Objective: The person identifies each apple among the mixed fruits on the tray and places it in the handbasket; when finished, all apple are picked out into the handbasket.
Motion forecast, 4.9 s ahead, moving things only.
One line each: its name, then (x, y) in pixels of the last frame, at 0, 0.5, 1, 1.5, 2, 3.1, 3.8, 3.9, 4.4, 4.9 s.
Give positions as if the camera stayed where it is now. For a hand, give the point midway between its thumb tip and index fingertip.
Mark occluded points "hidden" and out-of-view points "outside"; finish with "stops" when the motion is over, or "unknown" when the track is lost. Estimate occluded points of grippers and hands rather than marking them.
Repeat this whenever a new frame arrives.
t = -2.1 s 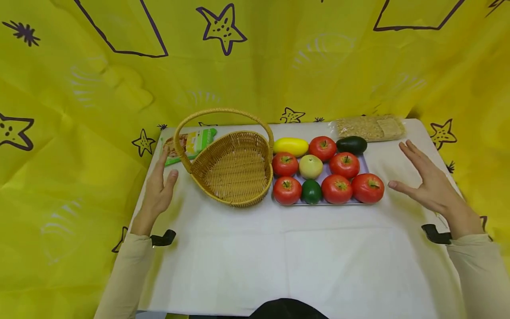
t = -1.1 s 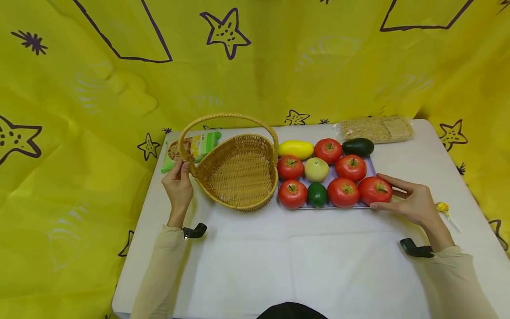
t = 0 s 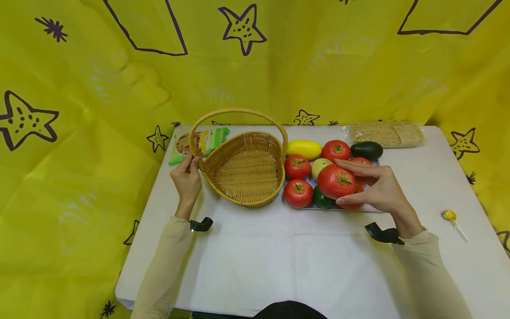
red apple: (336, 182) (289, 181) (258, 177) (239, 166) (232, 156) (228, 156) (231, 158) stops
right hand: (343, 183) (293, 181) (262, 177) (242, 165) (234, 155) stops

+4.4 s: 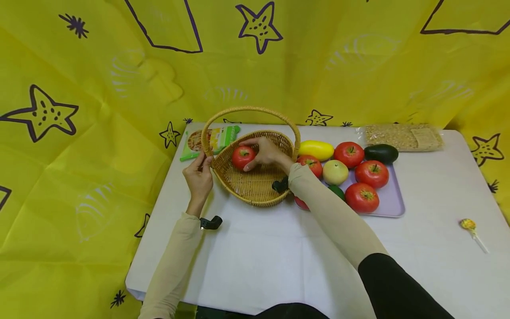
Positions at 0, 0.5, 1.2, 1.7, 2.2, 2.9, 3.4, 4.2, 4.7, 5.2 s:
right hand: (246, 157) (245, 154) (283, 167) (328, 177) (362, 190) (374, 198) (367, 200) (363, 198) (370, 199) (361, 194)

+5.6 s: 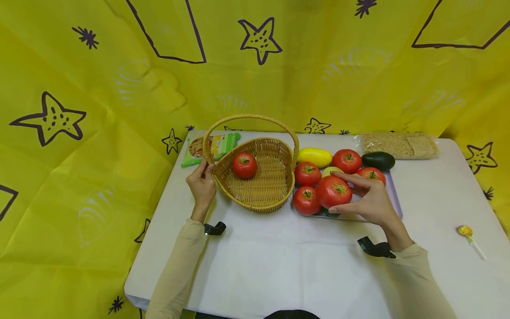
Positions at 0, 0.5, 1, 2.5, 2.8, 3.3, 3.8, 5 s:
red apple: (334, 192) (311, 187) (292, 179) (260, 160) (261, 158) stops
right hand: (337, 191) (313, 185) (295, 177) (260, 160) (261, 157) (261, 157) stops

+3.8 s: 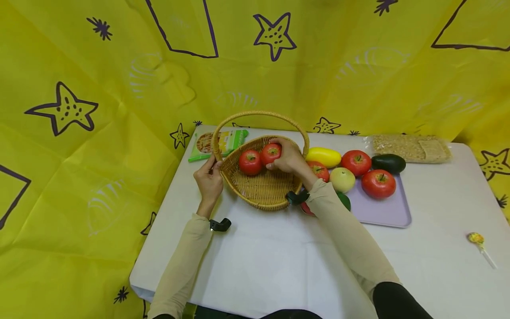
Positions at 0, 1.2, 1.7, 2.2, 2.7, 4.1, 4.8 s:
red apple: (306, 207) (306, 207) (306, 207) (306, 207) (306, 207) (306, 207) (328, 198)
right hand: (273, 153) (273, 154) (273, 155) (272, 155) (271, 161) (313, 199) (315, 201)

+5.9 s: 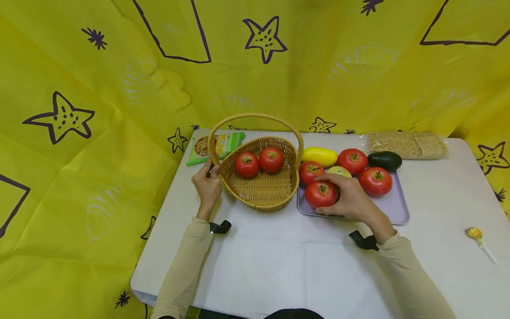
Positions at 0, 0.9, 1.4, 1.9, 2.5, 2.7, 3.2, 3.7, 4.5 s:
red apple: (321, 195) (317, 187) (295, 182) (272, 178) (259, 173) (258, 171) (254, 173) (252, 175) (246, 182)
right hand: (319, 197) (317, 188) (296, 184) (273, 179) (260, 173) (259, 172) (256, 173) (253, 175) (248, 182)

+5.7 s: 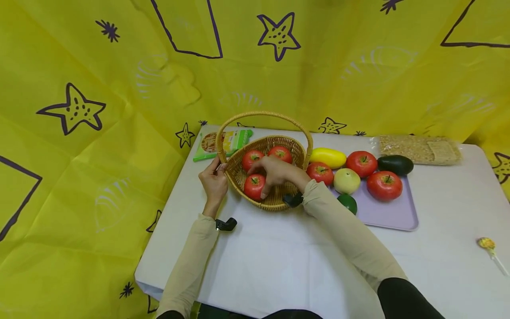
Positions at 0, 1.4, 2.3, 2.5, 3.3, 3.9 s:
right hand: (258, 186) (268, 183) (318, 179) (322, 173) (317, 174) (318, 177)

